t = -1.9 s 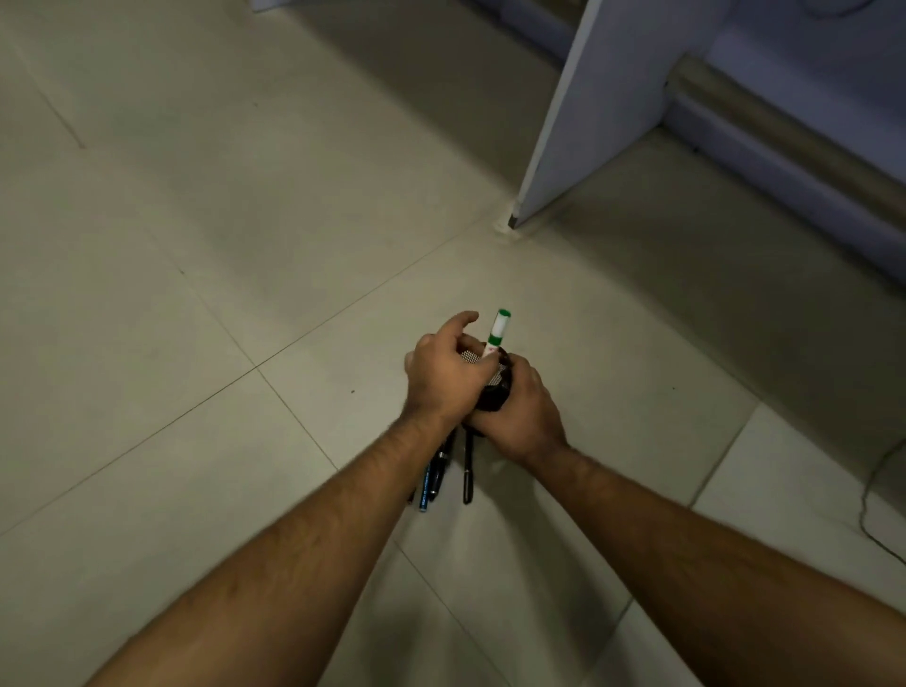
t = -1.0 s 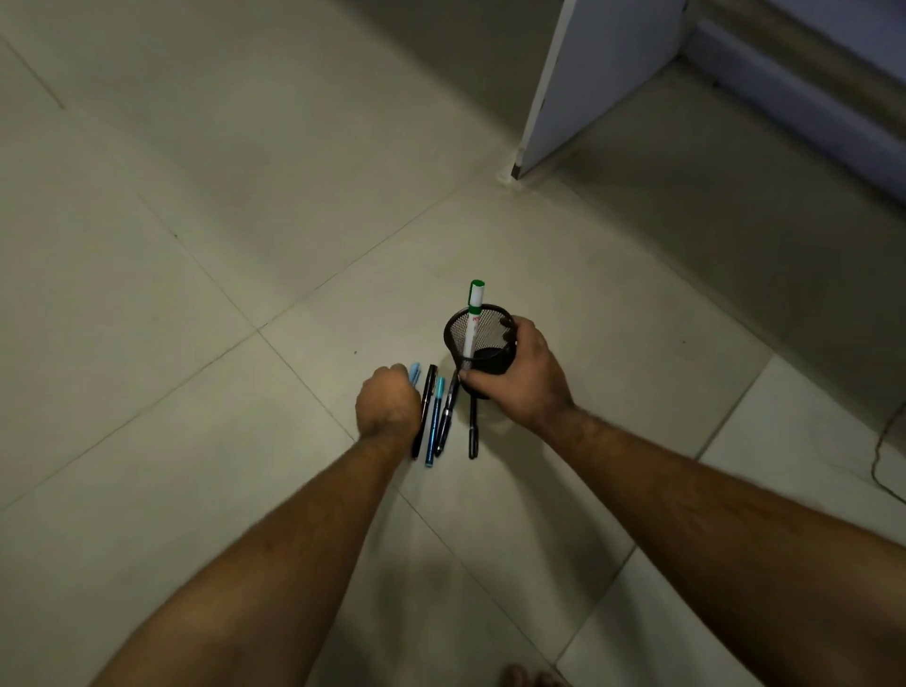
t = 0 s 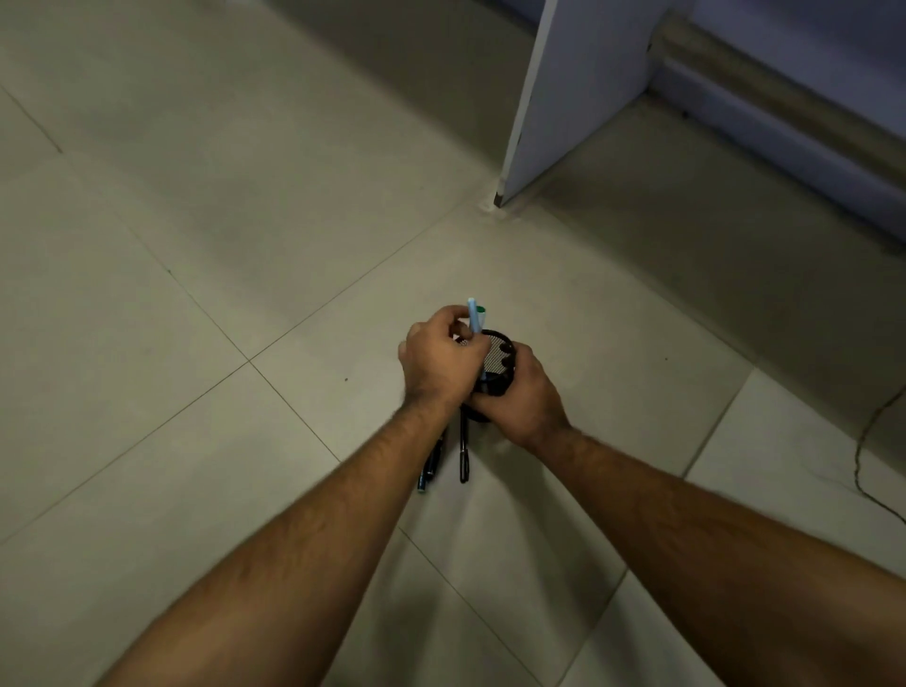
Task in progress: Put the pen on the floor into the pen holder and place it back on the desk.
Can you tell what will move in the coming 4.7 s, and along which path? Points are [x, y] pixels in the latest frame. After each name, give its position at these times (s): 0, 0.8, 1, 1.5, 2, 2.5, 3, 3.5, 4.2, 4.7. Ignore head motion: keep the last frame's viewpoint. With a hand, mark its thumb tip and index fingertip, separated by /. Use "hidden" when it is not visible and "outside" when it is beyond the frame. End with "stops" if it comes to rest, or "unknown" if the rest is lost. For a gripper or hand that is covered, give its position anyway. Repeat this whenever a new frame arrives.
black mesh pen holder: [493, 368] [484, 366] [486, 370] [511, 357] [507, 353] [500, 359] [518, 342] [521, 353] [499, 344] [505, 345]
white marker with green cap: [481, 316] [475, 339] [477, 342] [507, 331] [500, 320] [493, 329] [512, 305] [516, 321] [482, 309] [472, 306]
light blue pen: [477, 334] [465, 351] [468, 354] [492, 322] [483, 324] [478, 334] [494, 299] [500, 322] [471, 319] [459, 309]
black capped pen: [414, 443] [423, 434] [422, 425] [484, 287] [496, 348] [487, 356] [510, 341] [509, 347] [483, 350] hidden
blue pen with teal cap: [425, 475] [425, 475] [425, 475] [425, 475] [425, 475] [438, 384] [509, 295] [506, 347] [476, 355] hidden
thick black pen with silver trim: [435, 458] [435, 458] [435, 458] [435, 458] [435, 458] [435, 458] [435, 458] [453, 432] [455, 323] [438, 332]
left hand: [483, 331]/[474, 310] [433, 406]/[420, 405] [428, 395]/[418, 399] [470, 275]/[460, 271] [437, 384]/[430, 379] [437, 372]/[426, 370] [499, 307]/[490, 301] [455, 420]/[445, 411] [462, 328]/[462, 323] [501, 346]/[502, 352]
right hand: [462, 395]/[498, 350] [465, 392]/[504, 345] [467, 395]/[504, 349] [490, 378]/[535, 341] [486, 375]/[524, 336] [480, 381]/[518, 343] [492, 364]/[534, 332] [496, 371]/[539, 339] [488, 377]/[521, 326] [480, 378]/[506, 329]

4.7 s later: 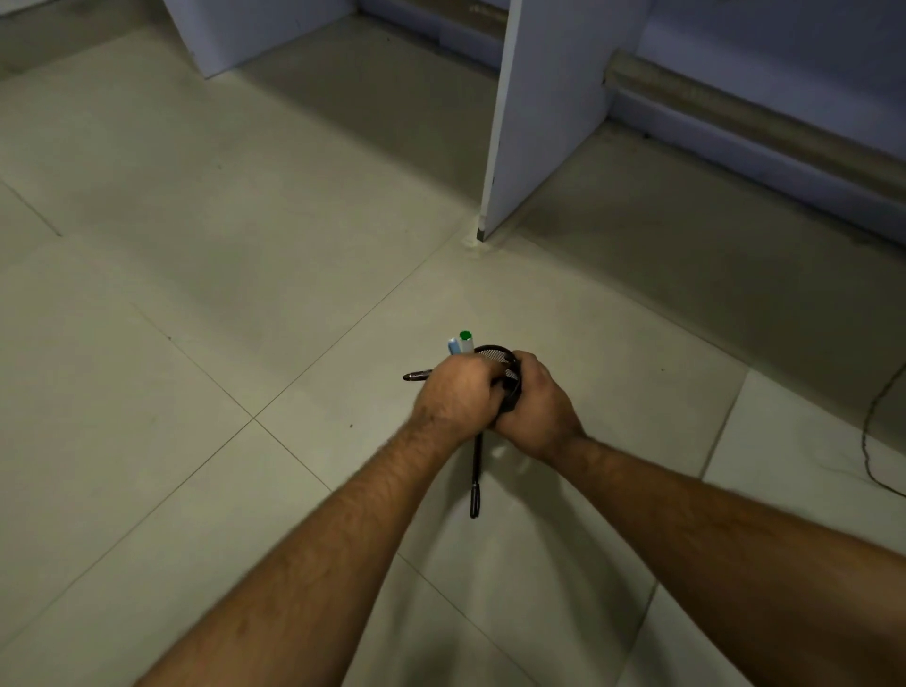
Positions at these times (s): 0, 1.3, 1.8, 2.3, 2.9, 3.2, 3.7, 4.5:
black mesh pen holder: [503, 377] [490, 382] [490, 366] [517, 377] [512, 381] [495, 372] [446, 360] hidden
white marker with green cap: [466, 343] [468, 356] [466, 335] [498, 345] [487, 342] [469, 337] [424, 310] hidden
light blue pen: [454, 347] [466, 368] [464, 346] [488, 355] [482, 358] [465, 353] [415, 329] hidden
black capped pen: hidden [482, 392] [472, 372] [497, 379] [496, 386] hidden hidden hidden
blue pen with teal cap: hidden [467, 403] [454, 378] [488, 384] [482, 389] [460, 385] [80, 191] hidden
thick black pen with silver trim: [436, 374] [419, 397] [436, 348] [505, 361] [497, 366] [477, 359] [424, 337] hidden
thin black pen: [477, 472] [477, 472] [477, 472] [477, 472] [438, 405] [444, 380] [425, 359] hidden
left hand: [499, 379]/[500, 385] [397, 398]/[395, 389] [414, 347]/[417, 337] [474, 413]/[464, 416] [433, 423]/[423, 421] [430, 385]/[431, 377] [399, 350]/[395, 337] unknown
right hand: [481, 412]/[502, 361] [479, 414]/[508, 366] [475, 394]/[512, 353] [495, 404]/[532, 364] [493, 408]/[531, 370] [478, 399]/[518, 364] [419, 389]/[460, 345] unknown

